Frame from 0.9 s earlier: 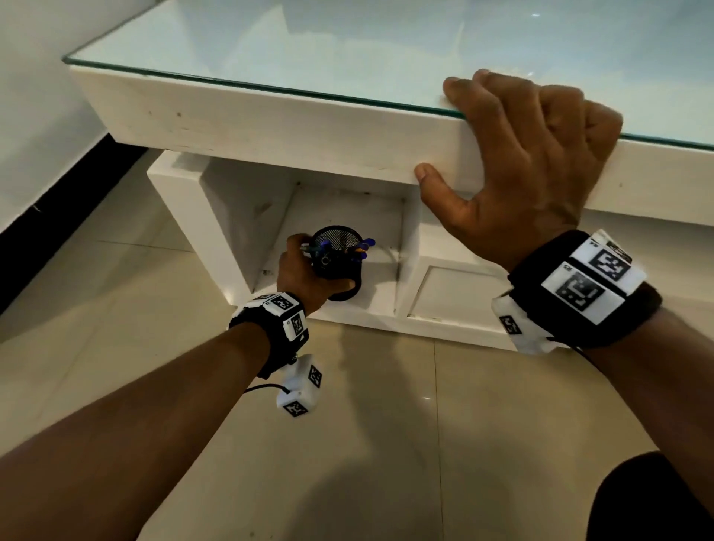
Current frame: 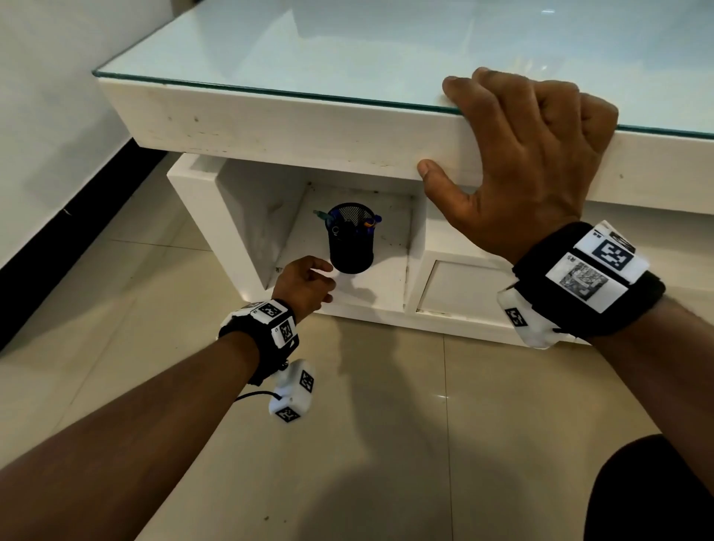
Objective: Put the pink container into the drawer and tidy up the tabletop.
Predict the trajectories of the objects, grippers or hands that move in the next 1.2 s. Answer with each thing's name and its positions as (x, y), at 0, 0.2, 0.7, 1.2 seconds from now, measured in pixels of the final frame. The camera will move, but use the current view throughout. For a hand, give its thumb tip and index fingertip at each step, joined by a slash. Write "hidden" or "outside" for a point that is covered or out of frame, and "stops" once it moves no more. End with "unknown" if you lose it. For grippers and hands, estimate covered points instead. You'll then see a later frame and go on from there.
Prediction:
left hand: (331, 283)/(332, 273) (330, 289)/(341, 278) (363, 218)/(376, 197) (369, 141)/(400, 80)
right hand: (435, 155)/(465, 86) (433, 156)/(466, 86) (480, 180)/(494, 87) (555, 217)/(566, 75)

